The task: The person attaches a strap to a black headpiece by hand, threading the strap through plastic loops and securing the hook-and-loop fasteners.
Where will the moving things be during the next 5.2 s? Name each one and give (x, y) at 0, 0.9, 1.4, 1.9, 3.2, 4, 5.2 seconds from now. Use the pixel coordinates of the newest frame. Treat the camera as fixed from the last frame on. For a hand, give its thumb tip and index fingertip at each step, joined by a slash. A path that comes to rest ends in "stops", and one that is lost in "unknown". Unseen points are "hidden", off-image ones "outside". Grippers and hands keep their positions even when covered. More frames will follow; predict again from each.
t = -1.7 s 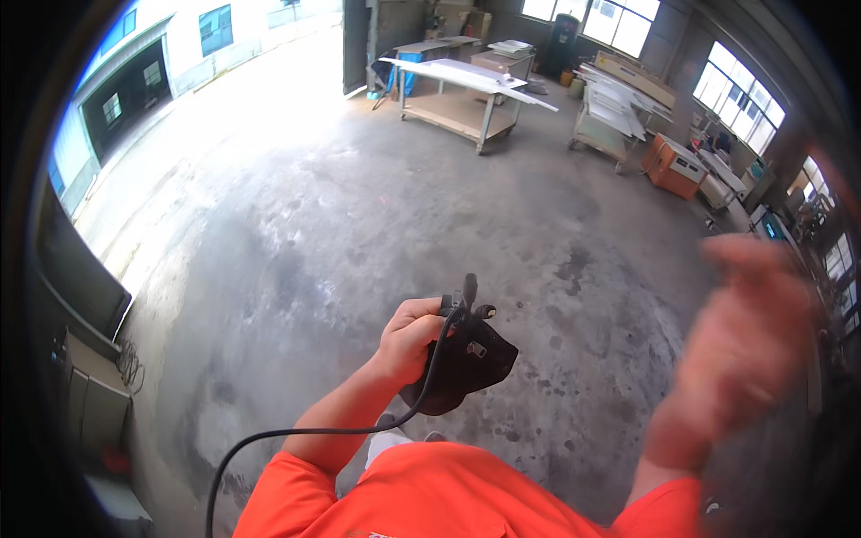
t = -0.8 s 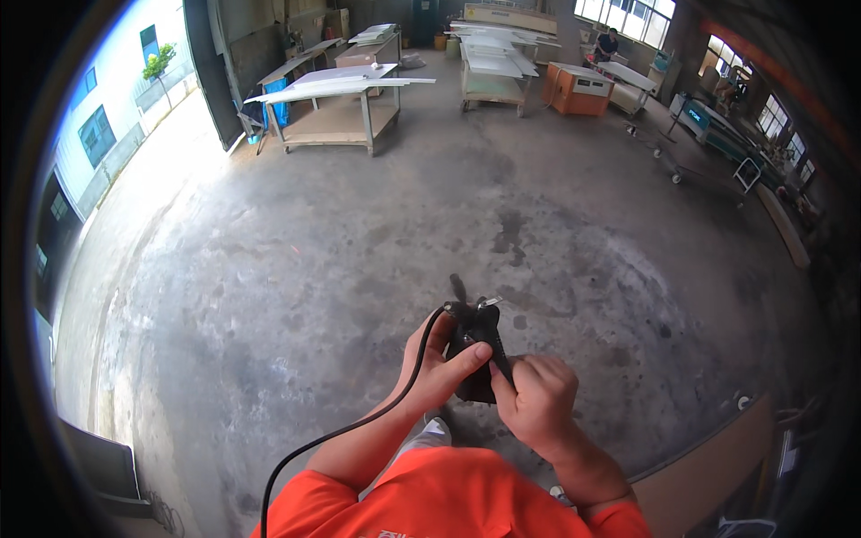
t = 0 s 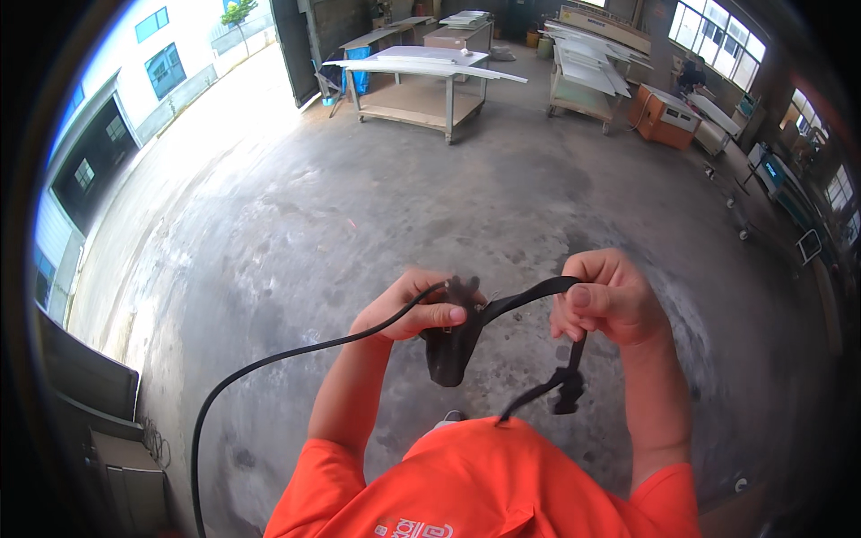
black mesh zip pouch with strap: (451, 344) (485, 328) (506, 330) (446, 326) (465, 323) (526, 359) (539, 138)
left hand: (465, 316)/(473, 305) (486, 317)/(499, 287) (499, 314)/(504, 297) (394, 277)/(412, 262) (400, 311)/(422, 280) (472, 364)/(505, 334) (506, 148)/(533, 149)
right hand: (576, 290)/(580, 305) (568, 208)/(572, 238) (580, 193)/(590, 223) (570, 300)/(569, 294) (462, 270)/(451, 281) (474, 325)/(454, 313) (555, 146)/(559, 142)

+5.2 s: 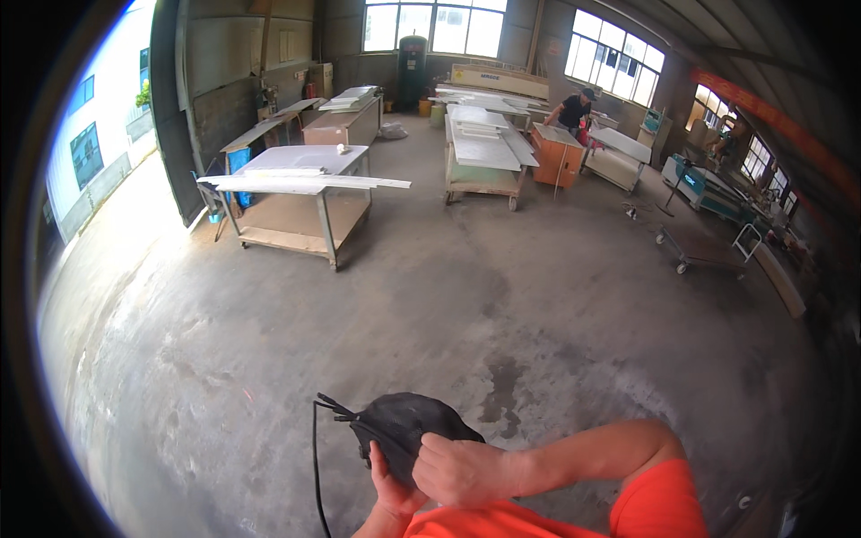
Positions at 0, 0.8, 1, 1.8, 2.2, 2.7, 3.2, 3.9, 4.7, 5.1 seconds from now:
black mesh zip pouch with strap: (412, 430) (426, 195) (437, 183) (430, 123) (435, 108) (435, 105) (451, 107) (470, 117) stops
left hand: (365, 445)/(410, 425) (392, 201)/(419, 195) (408, 178)/(431, 174) (414, 119)/(425, 123) (424, 102)/(434, 108) (426, 100)/(433, 105) (447, 104)/(452, 109) (464, 114)/(468, 116) (456, 113)/(457, 115) (474, 111)/(478, 112)
right hand: (438, 476)/(444, 472) (460, 220)/(458, 216) (468, 170)/(470, 157) (441, 121)/(439, 125) (444, 108)/(445, 111) (439, 105)/(442, 108) (452, 105)/(457, 109) (473, 118)/(478, 122) (464, 117)/(471, 116) (465, 114)/(471, 115)

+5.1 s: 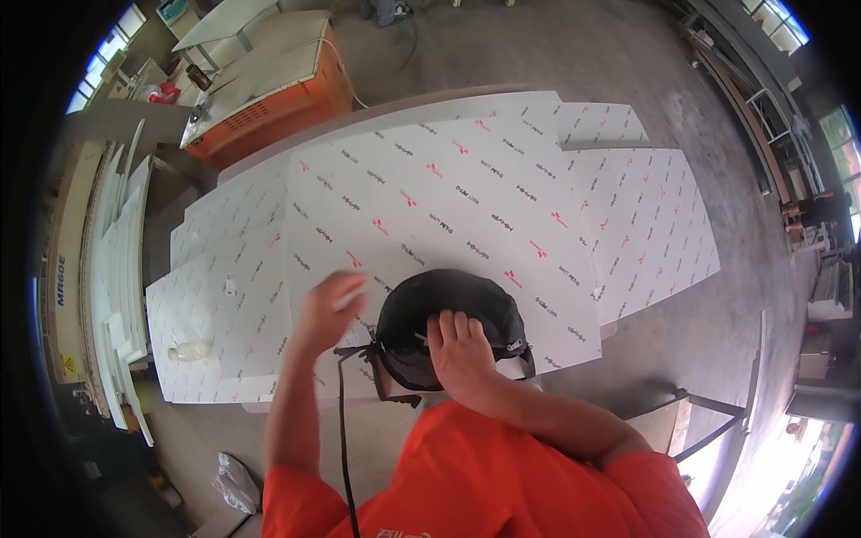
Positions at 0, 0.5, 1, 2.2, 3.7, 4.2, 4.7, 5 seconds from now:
black mesh zip pouch with strap: (447, 323) (445, 345) (446, 350) (389, 345) (376, 330) (379, 344) (391, 348) (394, 341)
black electronic box with white tie and cable: hidden hidden hidden (426, 352) (415, 343) (403, 330) (420, 335) (414, 334)
left hand: (363, 308)/(363, 287) (448, 294)/(437, 291) (445, 295)/(439, 301) (406, 306)/(408, 307) (327, 323)/(336, 309) (401, 385)/(398, 375) (389, 391)/(369, 382) (390, 364)/(375, 351)
right hand: (444, 345)/(439, 317) (446, 380)/(442, 351) (453, 381)/(435, 341) (426, 404)/(410, 334) (407, 330)/(400, 303) (389, 341)/(421, 296) (399, 358)/(429, 306) (394, 361)/(425, 306)

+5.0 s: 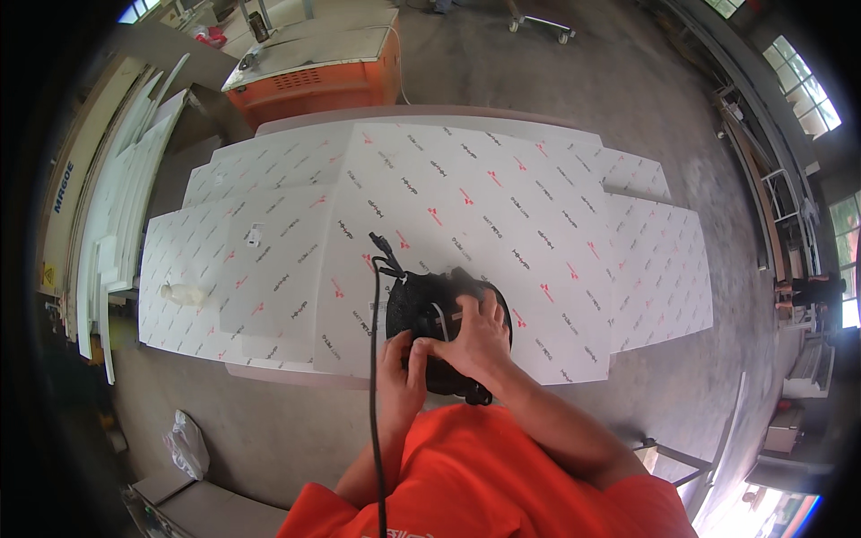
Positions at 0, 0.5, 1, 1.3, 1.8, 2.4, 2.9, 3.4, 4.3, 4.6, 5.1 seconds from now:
black mesh zip pouch with strap: (430, 325) (436, 325) (427, 326) (424, 327) (420, 327) (424, 332) (408, 343) (400, 324) (404, 316) (410, 313) (408, 326)
black electronic box with white tie and cable: (451, 323) (457, 328) (429, 331) (450, 336) (464, 330) (454, 347) (431, 367) (401, 349) (404, 333) (395, 342) (400, 350)
left hand: (423, 347)/(409, 331) (431, 329)/(420, 322) (404, 329)/(409, 321) (421, 332)/(409, 333) (430, 379)/(420, 343) (421, 395)/(392, 378) (386, 388)/(392, 384) (344, 351)/(355, 351) (342, 342)/(352, 351) (340, 342)/(353, 353) (344, 370)/(350, 356)
right hand: (425, 346)/(466, 299) (469, 349)/(488, 294) (435, 347)/(445, 304) (450, 365)/(454, 315) (463, 349)/(484, 309) (429, 275)/(447, 283) (438, 298)/(448, 313) (455, 284)/(469, 292) (485, 292)/(490, 283) (405, 364)/(397, 340) (397, 358)/(394, 334)

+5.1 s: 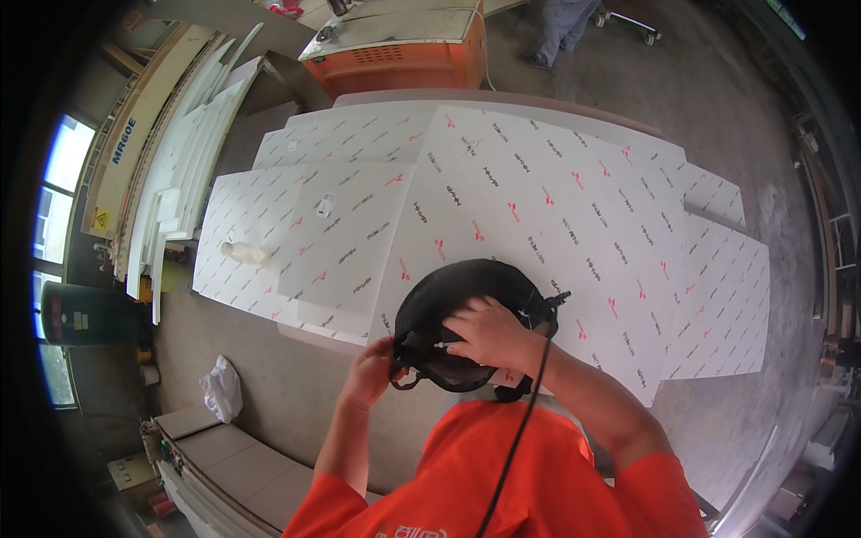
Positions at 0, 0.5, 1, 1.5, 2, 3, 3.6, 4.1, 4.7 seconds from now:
black mesh zip pouch with strap: (467, 320) (459, 316) (455, 319) (455, 318) (454, 317) (452, 324) (456, 320) (441, 334) (439, 340)
left hand: (395, 353)/(403, 340) (387, 361)/(386, 359) (381, 361)/(384, 365) (367, 369)/(380, 365) (391, 375)/(392, 372) (379, 369)/(379, 367) (433, 355)/(435, 348) (420, 364)/(420, 360) (400, 363)/(400, 362)
right hand: (451, 350)/(452, 326) (459, 352)/(451, 317) (420, 362)/(425, 362) (396, 383)/(398, 379) (398, 370)/(407, 370) (489, 343)/(493, 341) (530, 329)/(534, 315) (511, 347)/(514, 331) (500, 349)/(496, 331)

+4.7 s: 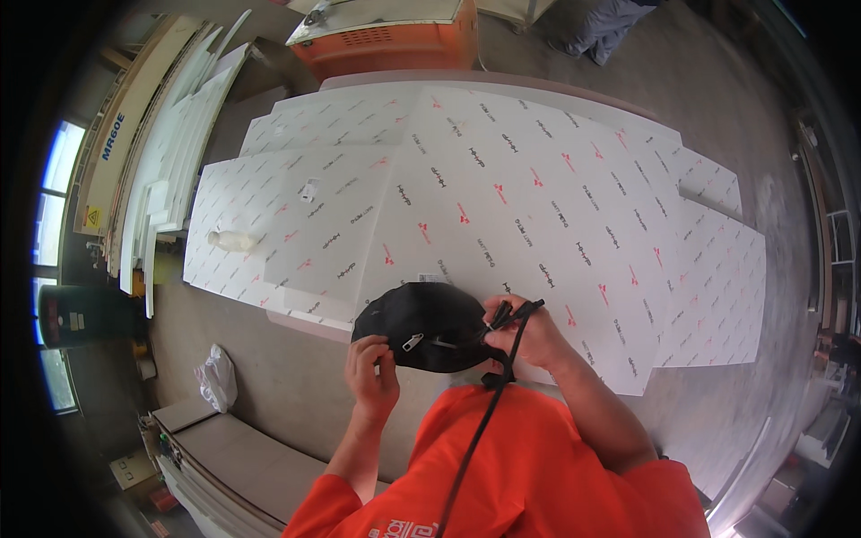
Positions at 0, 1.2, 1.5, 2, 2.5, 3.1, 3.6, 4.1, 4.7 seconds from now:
left hand: (385, 349)/(384, 348) (429, 352)/(427, 342) (424, 347)/(425, 343) (417, 354)/(419, 350) (396, 341)/(393, 338) (414, 353)/(413, 346) (387, 336)/(391, 329) (398, 349)/(385, 330) (372, 340)/(360, 303)
right hand: (486, 335)/(483, 316) (507, 319)/(513, 327) (500, 330)/(510, 333) (490, 337)/(488, 339) (477, 350)/(480, 339) (418, 350)/(423, 353) (460, 344)/(464, 348) (492, 327)/(495, 329) (457, 335)/(447, 317)

